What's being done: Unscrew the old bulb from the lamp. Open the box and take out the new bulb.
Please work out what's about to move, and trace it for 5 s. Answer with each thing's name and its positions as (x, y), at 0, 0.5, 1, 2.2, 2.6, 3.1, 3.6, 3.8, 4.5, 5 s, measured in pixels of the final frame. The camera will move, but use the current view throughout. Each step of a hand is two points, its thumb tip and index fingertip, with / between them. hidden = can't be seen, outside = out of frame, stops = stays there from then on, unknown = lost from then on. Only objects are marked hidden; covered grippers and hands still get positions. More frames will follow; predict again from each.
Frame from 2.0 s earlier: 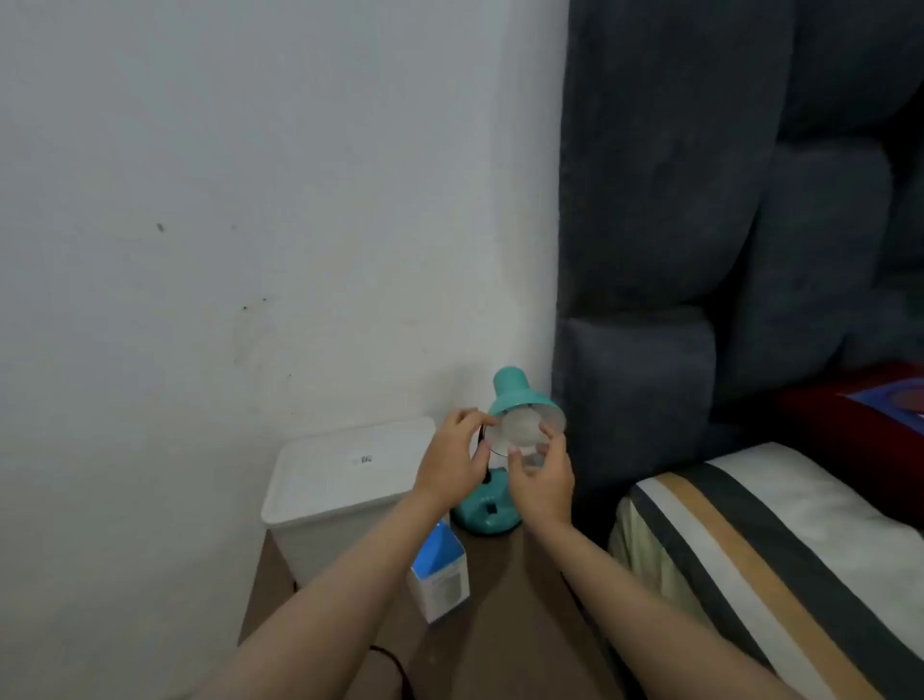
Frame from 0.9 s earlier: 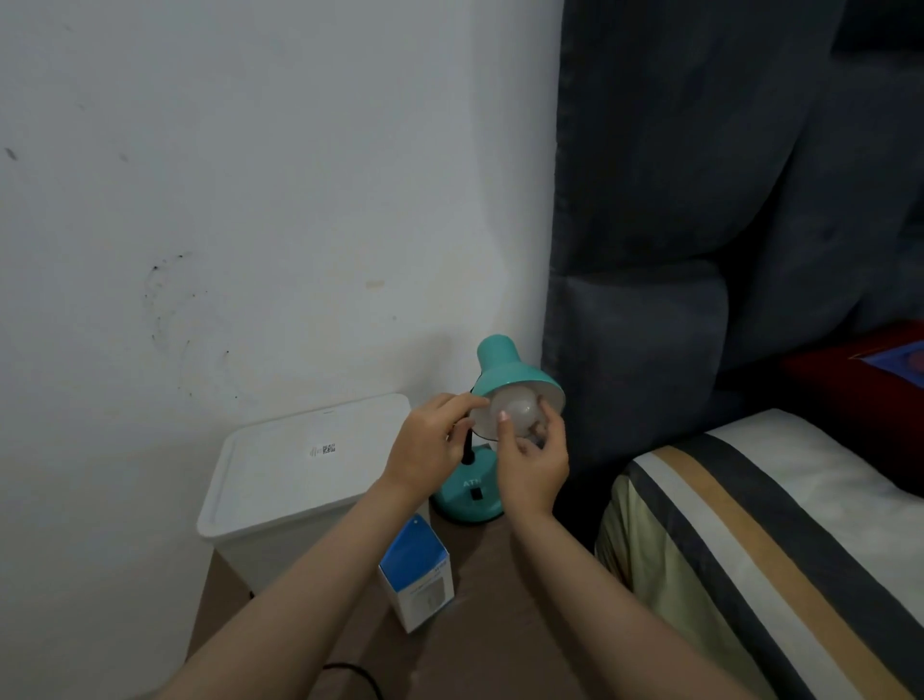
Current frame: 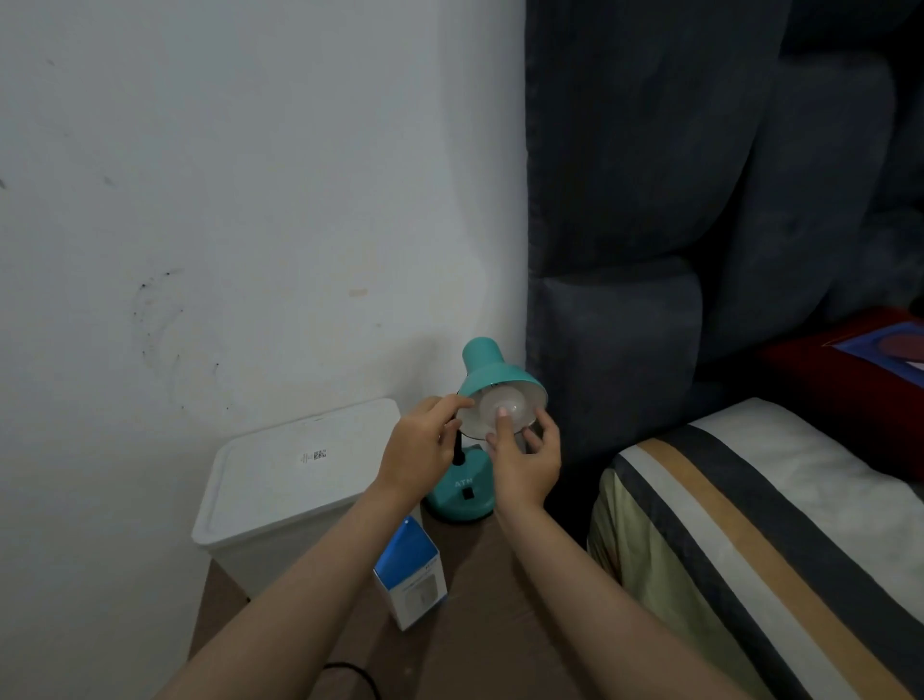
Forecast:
white light bulb: (502, 407) (503, 406) (504, 407) (503, 411) (503, 410) (511, 416) (505, 530) (479, 566) (440, 568) (432, 560)
left hand: (455, 420)/(470, 400) (457, 420)/(474, 402) (456, 420)/(472, 404) (454, 422)/(469, 407) (456, 421)/(470, 407) (455, 423)/(468, 406) (436, 562)/(409, 539) (405, 579)/(378, 550) (385, 581)/(364, 554) (388, 572)/(362, 546)
right hand: (501, 409)/(533, 403) (490, 415)/(520, 397) (491, 415)/(515, 391) (488, 421)/(519, 394) (501, 409)/(527, 404) (497, 430)/(523, 401) (500, 553)/(525, 526) (471, 575)/(492, 557) (433, 568)/(431, 543) (412, 560)/(416, 532)

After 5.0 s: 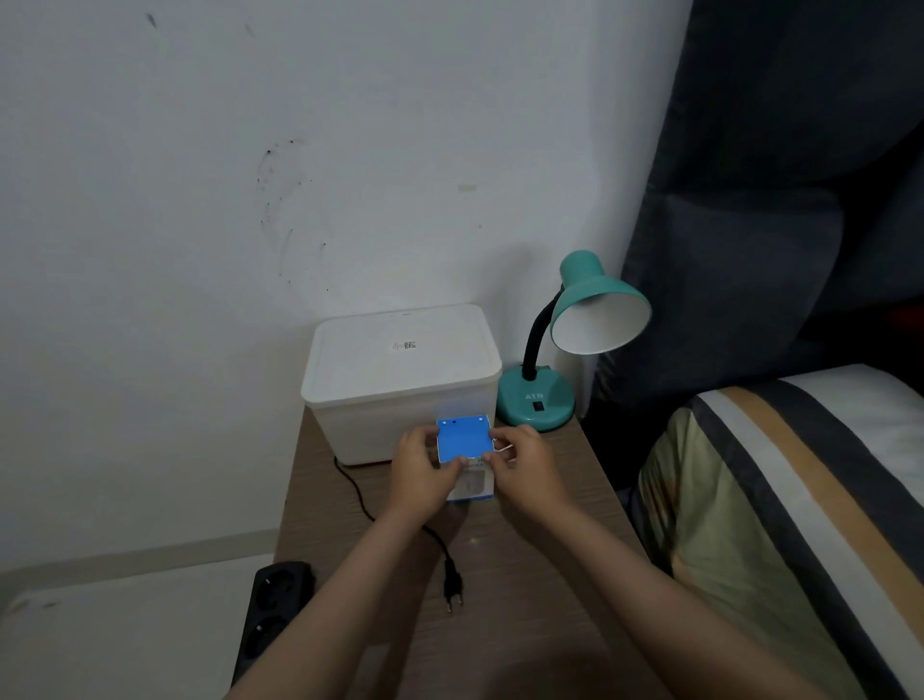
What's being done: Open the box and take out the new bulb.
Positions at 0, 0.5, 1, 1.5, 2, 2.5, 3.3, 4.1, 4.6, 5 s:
white light bulb: hidden hidden hidden hidden hidden (459, 455) (457, 453) (513, 470) (520, 486) (518, 496)
left hand: (464, 456)/(441, 431) (461, 458)/(445, 435) (462, 457)/(442, 424) (458, 458)/(439, 438) (449, 450)/(432, 450) (458, 471)/(433, 416) (458, 475)/(428, 414) (460, 472)/(431, 417) (460, 475)/(436, 440) (456, 476)/(446, 462)
right hand: (487, 450)/(491, 427) (487, 452)/(490, 428) (485, 454)/(484, 432) (484, 464)/(488, 439) (479, 463)/(480, 426) (480, 444)/(473, 395) (455, 473)/(459, 431) (478, 402)/(492, 396) (479, 435)/(478, 433) (478, 462)/(478, 458)

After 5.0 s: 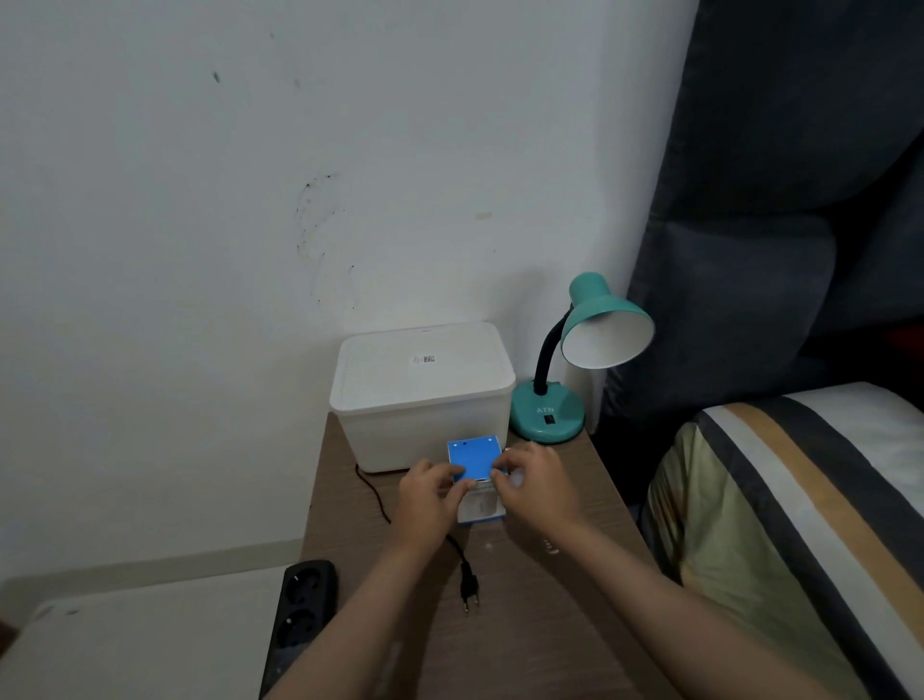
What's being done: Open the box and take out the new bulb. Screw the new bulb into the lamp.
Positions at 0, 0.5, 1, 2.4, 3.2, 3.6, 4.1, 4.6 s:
white light bulb: (531, 501) (561, 457) (647, 381) (609, 335) stops
blue and white bulb carton: (476, 478) (485, 478) (495, 482) stops
left hand: (473, 481)/(464, 469) (490, 451)/(478, 432) (568, 355)/(574, 331) (559, 344)/(581, 330) stops
right hand: (493, 469)/(493, 465) (566, 441)/(558, 422) (626, 395)/(659, 361) (587, 346)/(628, 327) (592, 345)/(619, 341) (595, 351)/(625, 336) (589, 350)/(623, 334) (589, 347)/(618, 332)

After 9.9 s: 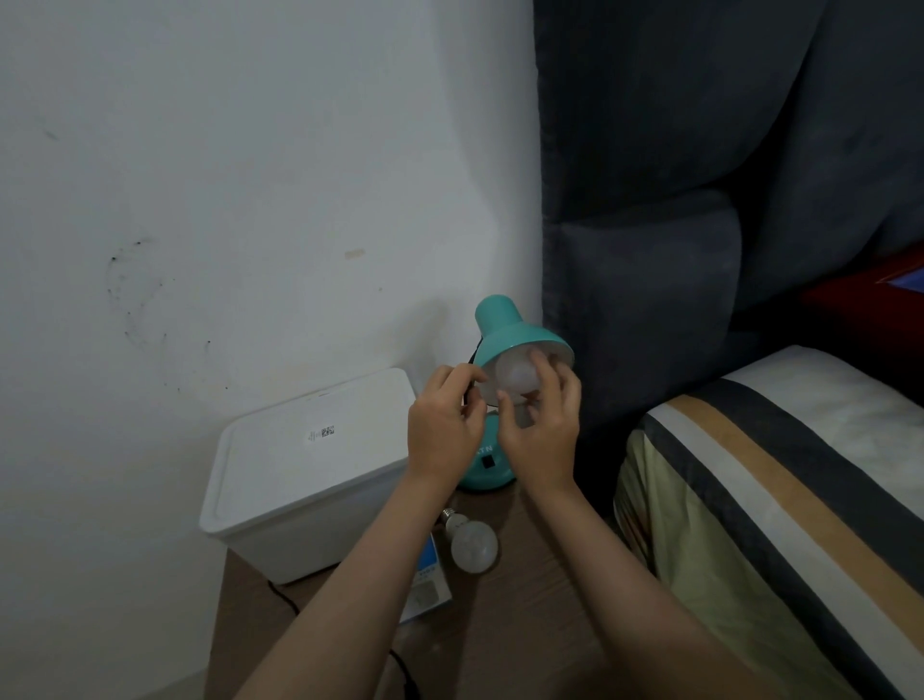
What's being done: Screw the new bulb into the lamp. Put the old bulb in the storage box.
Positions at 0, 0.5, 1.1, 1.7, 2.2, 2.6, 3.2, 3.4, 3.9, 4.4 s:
white storage box lid: (312, 440) (312, 440) (312, 440) (312, 440) (312, 440) (312, 440) (309, 444) (315, 443) (304, 418) (389, 653)
left hand: (475, 391)/(484, 379) (476, 392)/(483, 380) (474, 392)/(484, 381) (475, 390)/(485, 380) (476, 391)/(486, 379) (466, 403)/(471, 382) (278, 508)/(214, 475) (278, 514)/(227, 478) (260, 497)/(202, 459) outside
right hand: (502, 391)/(534, 353) (503, 389)/(531, 354) (505, 389)/(527, 353) (504, 386)/(538, 353) (508, 388)/(539, 352) (517, 397)/(538, 358) (341, 485)/(387, 393) (341, 491)/(388, 409) (332, 474)/(381, 387) outside/(506, 600)

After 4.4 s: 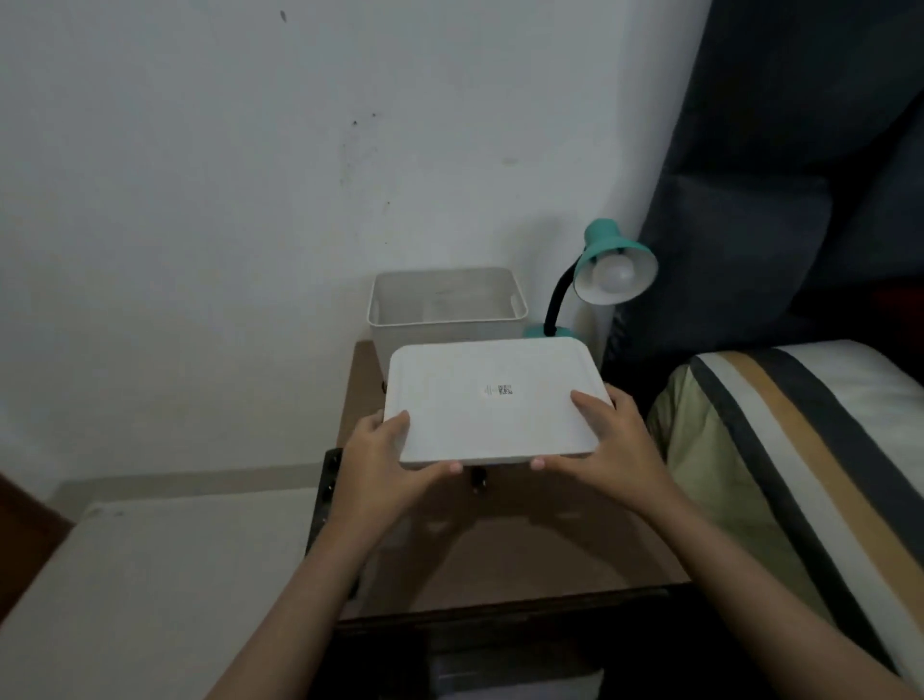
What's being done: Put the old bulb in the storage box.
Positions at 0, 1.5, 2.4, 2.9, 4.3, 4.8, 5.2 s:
white light bulb: (534, 397) (534, 397) (561, 343) (463, 287) (468, 290) (468, 290) hidden
white storage box lid: (497, 398) (506, 527) (499, 485) (499, 485) (507, 523) (466, 372) (449, 292)
left hand: (460, 460)/(405, 408) (460, 489)/(415, 460) (409, 319)/(378, 313) (409, 318)/(379, 318) (468, 554)/(436, 534) (432, 411)/(391, 395) (425, 310)/(390, 314)
right hand: (532, 463)/(574, 393) (539, 482)/(560, 460) (547, 358)/(569, 334) (467, 291)/(466, 272) (546, 548)/(565, 506) (506, 389)/(526, 355) (476, 299)/(492, 286)

